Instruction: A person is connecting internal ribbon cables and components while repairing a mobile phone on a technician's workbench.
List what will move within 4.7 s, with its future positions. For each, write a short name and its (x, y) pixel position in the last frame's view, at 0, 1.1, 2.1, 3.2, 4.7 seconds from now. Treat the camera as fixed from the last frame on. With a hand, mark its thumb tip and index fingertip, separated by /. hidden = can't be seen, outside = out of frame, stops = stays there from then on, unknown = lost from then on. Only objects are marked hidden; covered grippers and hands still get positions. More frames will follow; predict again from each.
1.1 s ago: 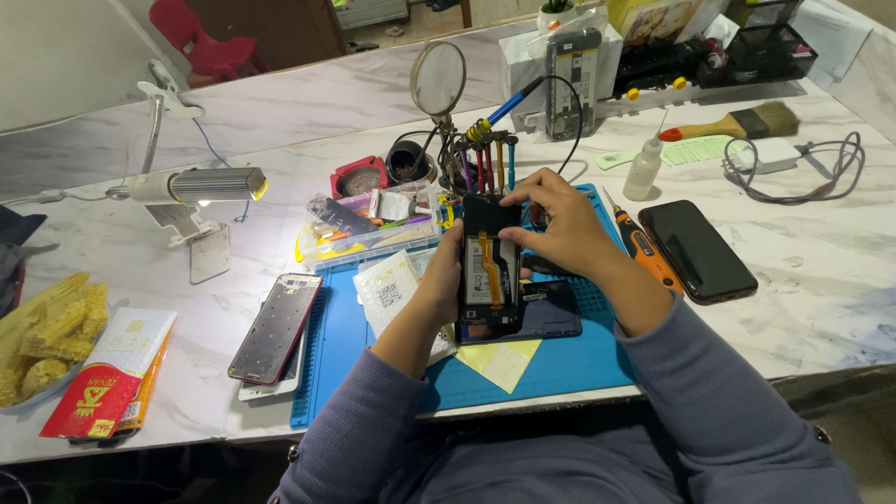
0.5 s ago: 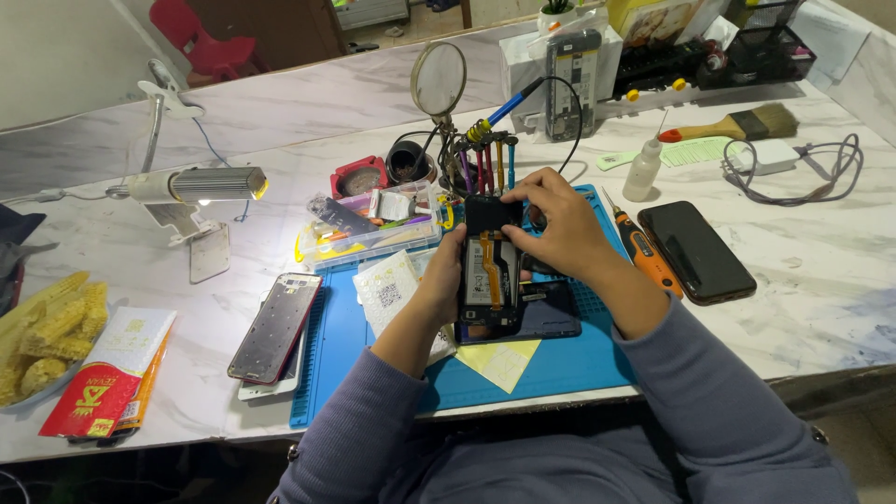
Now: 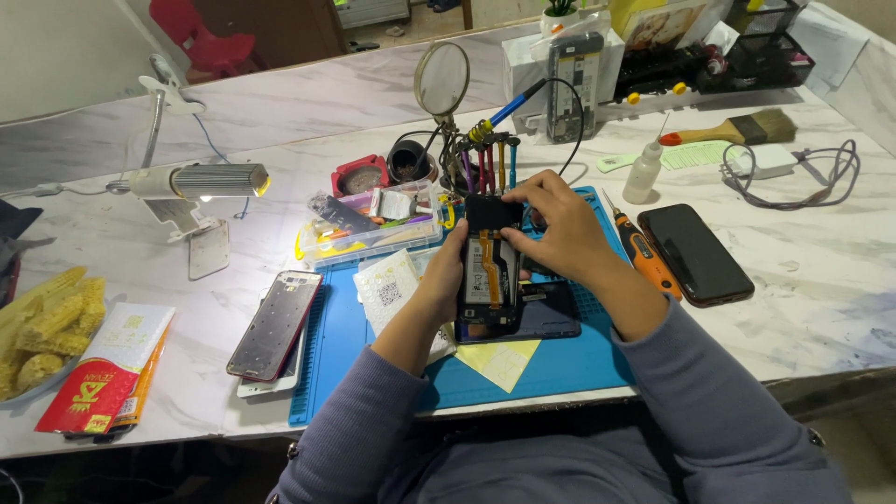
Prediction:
opened smartphone with exposed battery: (490, 269) (490, 265) (484, 264) (489, 266) (459, 245)
black motherboard cover piece: (491, 214) (487, 219) (476, 230) (520, 180) (487, 256)
left hand: (470, 214)/(509, 236) (491, 243)/(493, 239) (486, 240)/(484, 228) (499, 238)/(498, 238) (406, 206)/(460, 189)
right hand: (506, 230)/(505, 200) (503, 224)/(503, 208) (506, 228)/(493, 249) (535, 185)/(538, 186) (494, 249)/(502, 257)

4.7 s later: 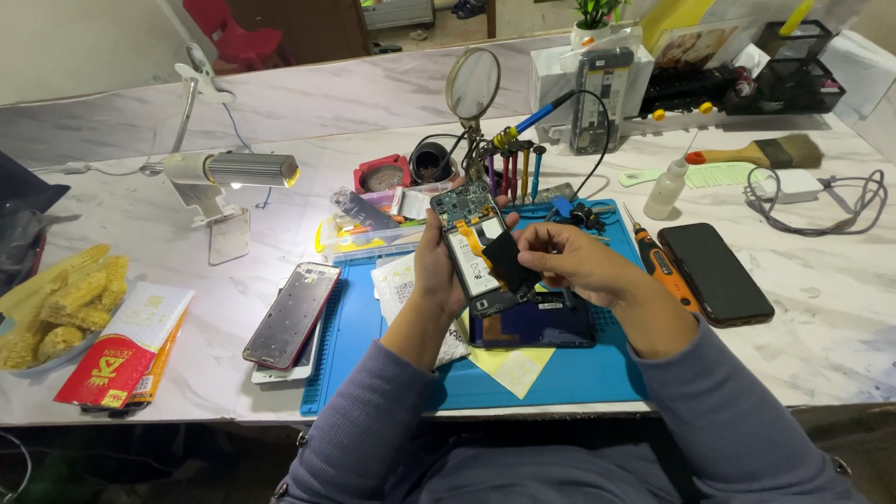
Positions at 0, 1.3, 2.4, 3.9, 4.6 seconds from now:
opened smartphone with exposed battery: (480, 249) (507, 270) (511, 273) stops
black motherboard cover piece: (510, 262) (507, 225) (510, 229) stops
left hand: (431, 207)/(486, 193) (477, 220)/(522, 233) (469, 231)/(519, 244) (475, 222)/(514, 230) (506, 239)/(511, 232)
right hand: (517, 255)/(524, 263) (530, 215)/(547, 226) (530, 218)/(545, 227) (529, 229)/(538, 217) (534, 227)/(540, 227)

